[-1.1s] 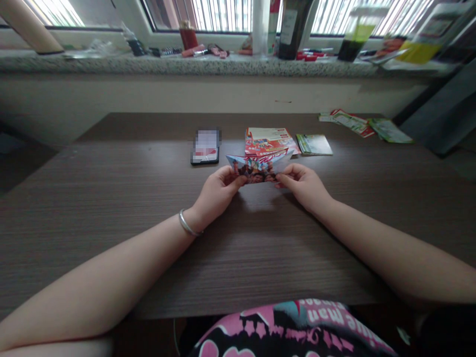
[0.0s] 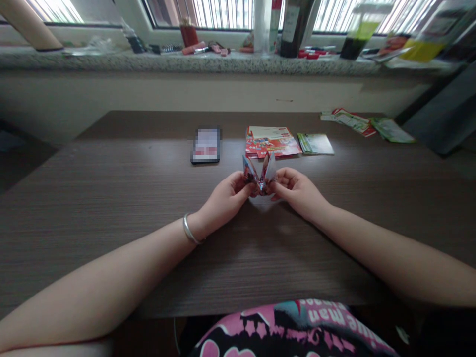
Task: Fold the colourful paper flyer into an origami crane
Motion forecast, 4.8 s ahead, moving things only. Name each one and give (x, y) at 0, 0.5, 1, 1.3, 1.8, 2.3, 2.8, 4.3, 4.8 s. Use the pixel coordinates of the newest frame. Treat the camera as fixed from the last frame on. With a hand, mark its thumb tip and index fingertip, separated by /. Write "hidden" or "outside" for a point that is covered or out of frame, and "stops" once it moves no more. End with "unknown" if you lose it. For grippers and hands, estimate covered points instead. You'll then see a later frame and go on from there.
folded colourful paper flyer: (260, 180) (262, 178) (263, 178) (264, 180) (263, 181) (262, 183) (262, 185) (263, 179) (271, 171)
left hand: (259, 186)/(258, 184) (262, 190)/(261, 179) (260, 191)/(260, 185) (260, 193)/(260, 192) (260, 192)/(260, 194) (262, 191)/(262, 195) (261, 189)/(256, 186) (261, 170)/(255, 167) (271, 160)/(265, 160)
right hand: (266, 185)/(270, 182) (264, 188)/(267, 181) (263, 189)/(267, 181) (263, 192)/(264, 186) (263, 192)/(264, 185) (266, 187)/(270, 187) (269, 183)/(272, 184) (267, 176)/(272, 173) (275, 162)/(277, 162)

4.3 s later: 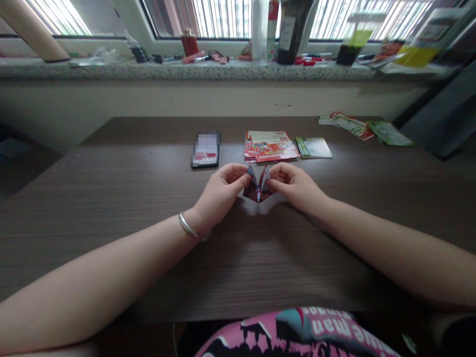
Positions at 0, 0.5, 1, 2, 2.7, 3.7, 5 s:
folded colourful paper flyer: (259, 185) (266, 177) (268, 178) (269, 185) (267, 184) (265, 169) (264, 169)
left hand: (256, 176)/(251, 173) (265, 167)/(261, 166) (269, 174)/(261, 177) (265, 182)/(266, 181) (267, 183)/(263, 179) (269, 176)/(264, 177) (269, 186)/(264, 185)
right hand: (262, 183)/(268, 179) (269, 169)/(272, 168) (270, 174)/(272, 171) (270, 183)/(270, 183) (265, 180)/(268, 178) (268, 175)/(270, 175) (264, 184)/(266, 177)

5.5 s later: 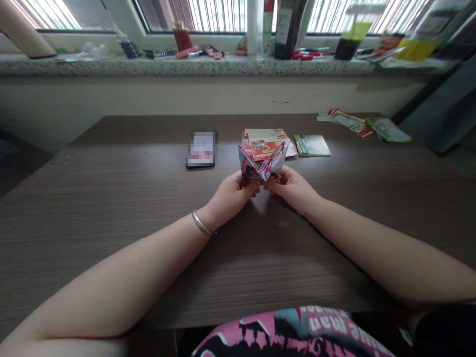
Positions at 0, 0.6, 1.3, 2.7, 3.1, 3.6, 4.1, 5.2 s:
folded colourful paper flyer: (263, 169) (260, 170) (263, 169) (262, 182) (261, 184) (264, 190) stops

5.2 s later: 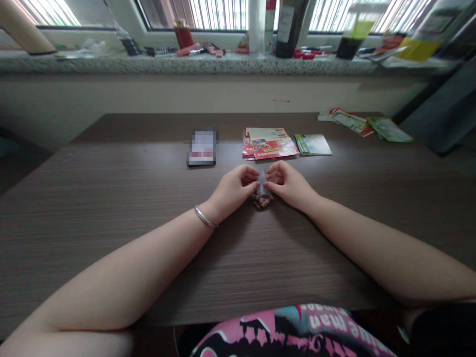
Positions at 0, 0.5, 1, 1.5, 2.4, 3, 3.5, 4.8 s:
folded colourful paper flyer: (263, 190) (265, 187) (268, 185) (270, 186) (266, 180) (265, 176) (262, 182) (265, 179)
left hand: (259, 185)/(258, 179) (262, 193)/(263, 191) (259, 197)/(264, 193) (253, 201)/(266, 192) (256, 210)/(271, 192) (256, 208)/(265, 186) (254, 206)/(260, 183) (253, 206)/(261, 184)
right hand: (264, 185)/(267, 176) (266, 187)/(264, 182) (264, 198)/(265, 182) (263, 205)/(265, 182) (268, 185)/(266, 175) (273, 186)/(260, 180) (267, 194)/(258, 175) (272, 191)/(267, 175)

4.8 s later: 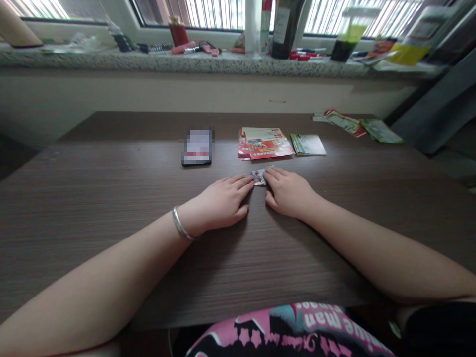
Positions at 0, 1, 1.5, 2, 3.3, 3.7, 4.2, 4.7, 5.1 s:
folded colourful paper flyer: (260, 178) (256, 179) (255, 185) (254, 188) (255, 188) (257, 191) (260, 191) (259, 192) (254, 187)
left hand: (248, 206)/(256, 184) (244, 193)/(252, 187) (249, 193)/(247, 189) (247, 188)/(244, 189) (249, 190)/(246, 190) (249, 190)/(243, 191) (245, 189)/(241, 192) (241, 190)/(239, 193) (238, 187)/(239, 189)
right hand: (267, 191)/(262, 174) (263, 193)/(255, 185) (259, 196)/(255, 187) (260, 188)/(259, 189) (257, 190)/(258, 190) (266, 190)/(267, 190) (280, 188)/(281, 191) (279, 186)/(279, 189) (273, 184)/(272, 186)

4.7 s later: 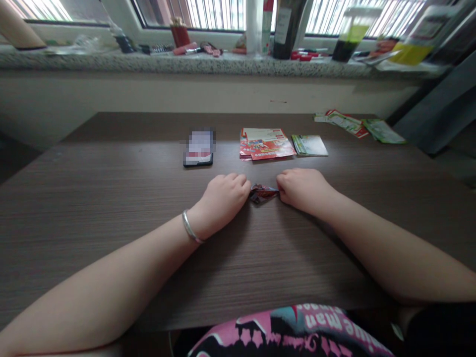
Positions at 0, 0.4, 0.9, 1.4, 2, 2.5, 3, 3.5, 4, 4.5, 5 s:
left hand: (245, 191)/(242, 194) (241, 188)/(242, 190) (247, 189)/(245, 190) (256, 189)/(253, 188) (252, 191)/(255, 192) (252, 198)/(256, 199) (251, 203)/(257, 203) (254, 200)/(258, 200) (248, 202)/(266, 205) (246, 206)/(266, 205) (243, 207)/(266, 204)
right hand: (283, 187)/(283, 190) (276, 185)/(276, 187) (271, 186)/(270, 186) (265, 196)/(263, 188) (264, 193)/(262, 191) (262, 201)/(256, 199) (266, 207)/(258, 208) (268, 193)/(262, 193) (267, 194)/(266, 190) (270, 195)/(269, 197) (268, 194)/(261, 190)

